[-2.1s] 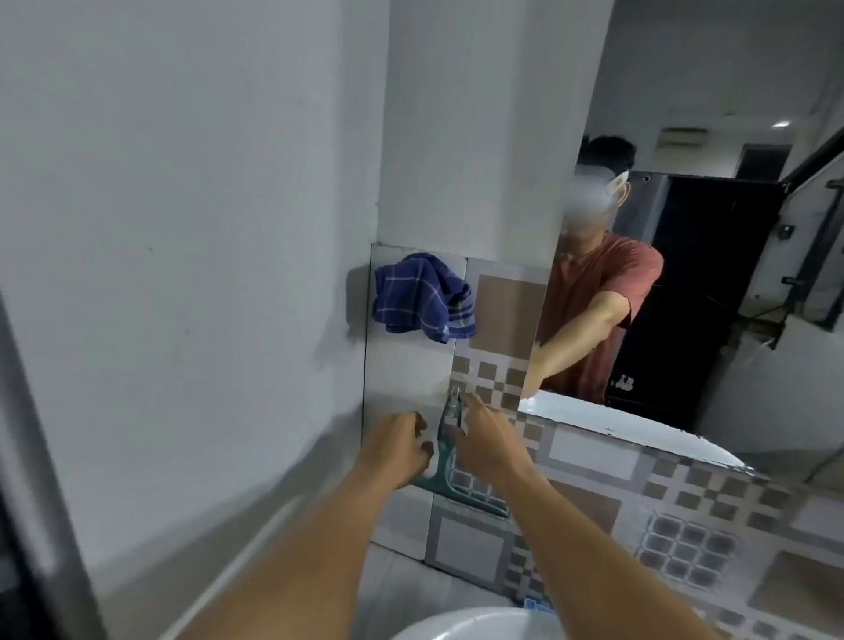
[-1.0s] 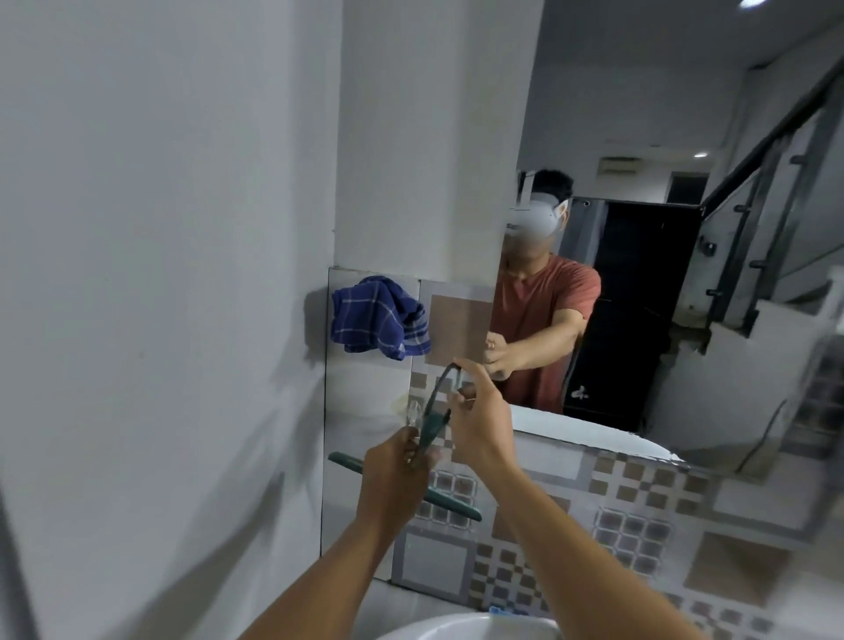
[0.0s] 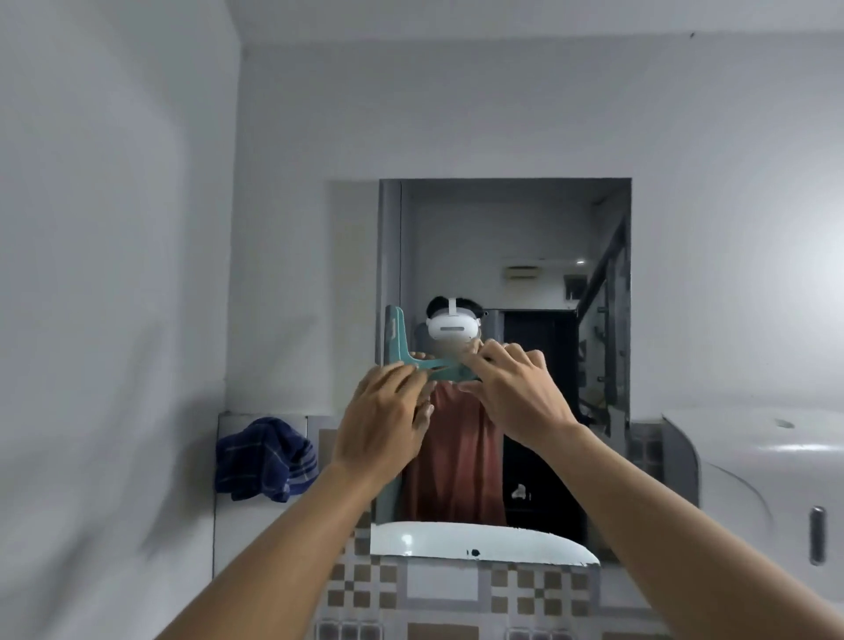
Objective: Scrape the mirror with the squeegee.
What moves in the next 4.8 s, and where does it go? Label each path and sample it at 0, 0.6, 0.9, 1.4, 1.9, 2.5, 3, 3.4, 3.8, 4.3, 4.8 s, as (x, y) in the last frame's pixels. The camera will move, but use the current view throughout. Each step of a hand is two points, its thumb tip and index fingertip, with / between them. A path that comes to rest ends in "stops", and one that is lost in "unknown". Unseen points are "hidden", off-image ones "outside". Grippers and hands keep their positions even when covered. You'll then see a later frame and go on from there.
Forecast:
teal squeegee: (429, 368) (414, 273) (441, 248) (540, 244) (571, 275) (497, 309) (447, 328) (509, 327) (565, 328) (564, 369) (433, 407)
left hand: (428, 407)/(421, 374) (437, 448)/(439, 391) (435, 450)/(438, 392) (433, 445)/(438, 391) (432, 448)/(436, 392) (418, 454)/(421, 399) (422, 451)/(418, 398) (411, 424)/(419, 395) (415, 331)/(418, 304) (410, 317)/(419, 281) (409, 315)/(419, 280)
right hand: (462, 386)/(466, 357) (455, 275)/(444, 253) (483, 263)/(479, 236) (578, 275)/(581, 254) (584, 321)/(592, 312) (459, 345)/(501, 319) (460, 375)/(460, 344) (571, 361)/(535, 319) (616, 383)/(591, 329) (529, 409)/(569, 378) (421, 468)/(444, 416)

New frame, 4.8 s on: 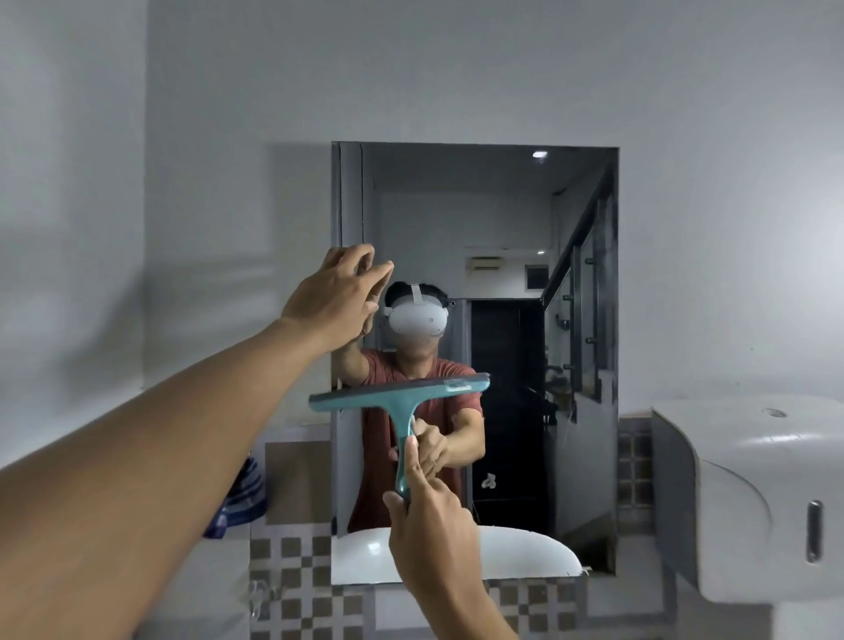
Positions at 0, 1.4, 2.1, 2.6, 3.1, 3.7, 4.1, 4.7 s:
teal squeegee: (402, 412) (527, 485) (425, 484) (512, 473) (554, 531) (488, 560) (403, 573) (397, 615)
left hand: (371, 303)/(382, 261) (383, 370)/(384, 316) (380, 372)/(384, 317) (380, 372)/(385, 317) (379, 372)/(384, 319) (383, 365)/(389, 310) (363, 401)/(364, 345) (376, 403)/(374, 354)
right hand: (389, 485)/(415, 421) (484, 542)/(533, 498) (418, 559)/(443, 492) (567, 544)/(545, 471) (530, 616)/(565, 549) (430, 599)/(474, 570) outside/(413, 584) outside/(427, 626)

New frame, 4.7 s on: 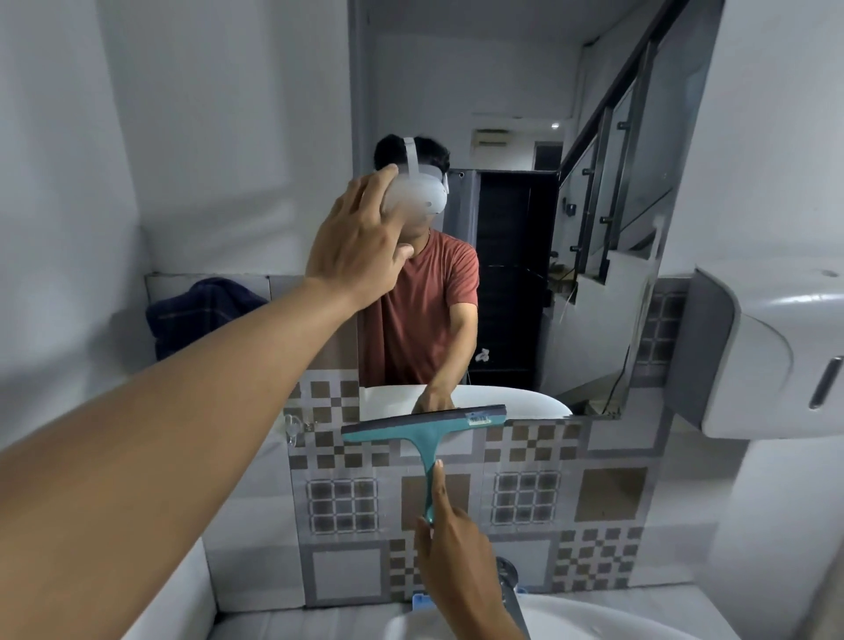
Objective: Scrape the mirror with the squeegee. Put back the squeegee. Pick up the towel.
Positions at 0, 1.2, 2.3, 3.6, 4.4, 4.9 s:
teal squeegee: (427, 442) (509, 473) (274, 532) (280, 504) stops
blue plaid towel: (198, 314) (198, 314) (198, 314) (198, 314) (213, 327) (288, 335)
left hand: (405, 252)/(402, 196) (508, 475)/(521, 460) (276, 469)/(273, 413) (201, 370)/(201, 350) (182, 309)/(202, 280) (270, 324)/(282, 279)
right hand: (420, 513)/(451, 452) (559, 462)/(548, 425) (306, 456)/(285, 398) (266, 344)/(267, 310) (247, 296)/(244, 299) (335, 254)/(309, 248)

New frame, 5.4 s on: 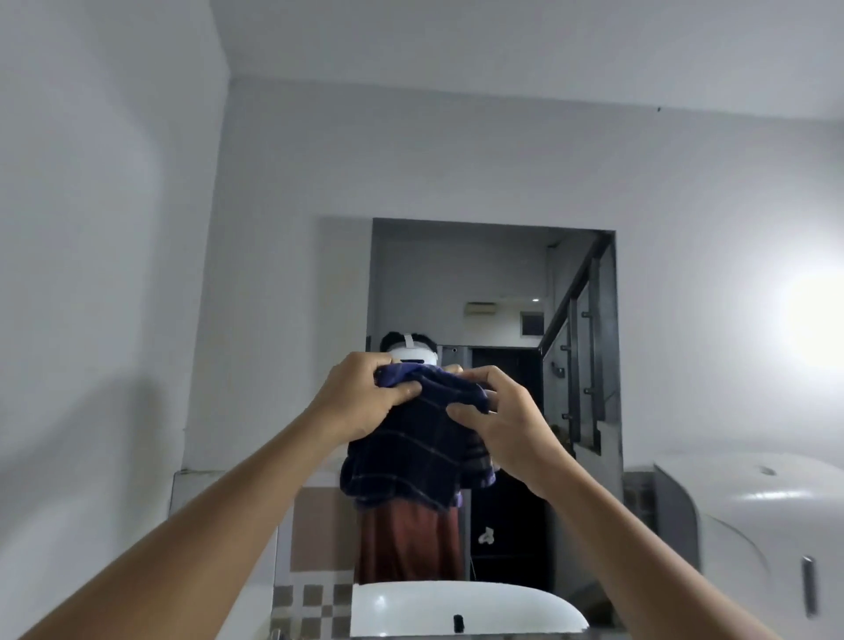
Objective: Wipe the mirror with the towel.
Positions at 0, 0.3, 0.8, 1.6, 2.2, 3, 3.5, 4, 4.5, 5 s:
blue plaid towel: (418, 438) (438, 338) (447, 317) (447, 296) (425, 277) (576, 299) (510, 324) (411, 343) (516, 366) (560, 392)
left hand: (421, 383)/(418, 381) (435, 297)/(427, 296) (435, 277)/(416, 252) (440, 430)/(409, 366) (443, 430)/(409, 368) (439, 432)/(413, 366) (419, 474)/(405, 414) (410, 474)/(406, 414) (426, 423)/(419, 396) (427, 341)/(426, 295)
right hand: (452, 407)/(455, 381) (476, 296)/(484, 277) (473, 295)/(469, 284) (416, 281)/(444, 242) (398, 263)/(407, 230) (564, 273)/(586, 253) (480, 308)/(511, 273) (391, 354)/(382, 320) (494, 360)/(496, 324) (538, 371)/(565, 348)

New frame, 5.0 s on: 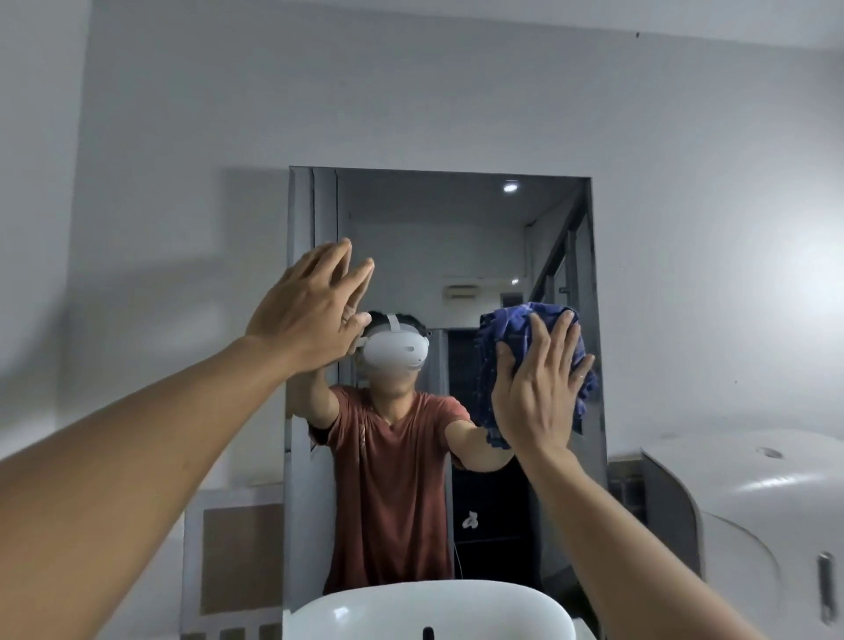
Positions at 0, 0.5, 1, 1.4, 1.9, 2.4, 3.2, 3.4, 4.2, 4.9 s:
blue plaid towel: (531, 369) (323, 407) (453, 437) (551, 431) (437, 451) (364, 540) (563, 572) (543, 602) (338, 631) outside
left hand: (366, 315)/(362, 257) (356, 295)/(359, 248) (374, 373)/(370, 317) (379, 386)/(372, 327) (353, 369)/(351, 313) (354, 383)/(355, 327) (362, 440)/(354, 376) (358, 443)/(352, 379) (345, 446)/(337, 386) outside/(263, 593)
right hand: (505, 345)/(537, 317) (292, 409)/(296, 367) (422, 441)/(424, 392) (530, 415)/(546, 374) (405, 444)/(421, 403) (336, 547)/(333, 500) (540, 561)/(559, 509) (515, 591)/(538, 537) outside/(294, 606) (286, 609)/(257, 590)

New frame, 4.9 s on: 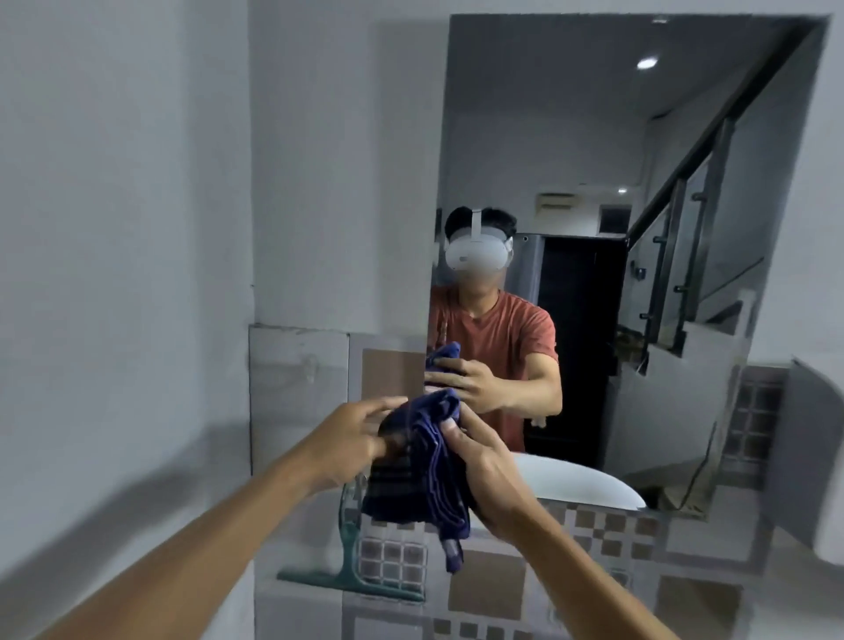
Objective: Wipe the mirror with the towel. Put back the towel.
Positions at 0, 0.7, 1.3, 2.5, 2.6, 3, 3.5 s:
blue plaid towel: (422, 468) (323, 417) (310, 364) (311, 389) stops
left hand: (405, 444)/(419, 411) (301, 359)/(303, 340) (277, 318)/(287, 309) (280, 360)/(293, 357) (280, 360)/(295, 348) (282, 358)/(287, 336) (288, 358)/(290, 330)
right hand: (442, 421)/(421, 404) (360, 373)/(349, 335) (331, 325)/(325, 311) (320, 362)/(314, 349) (318, 362)/(311, 346) (325, 369)/(307, 338) (330, 369)/(310, 337)

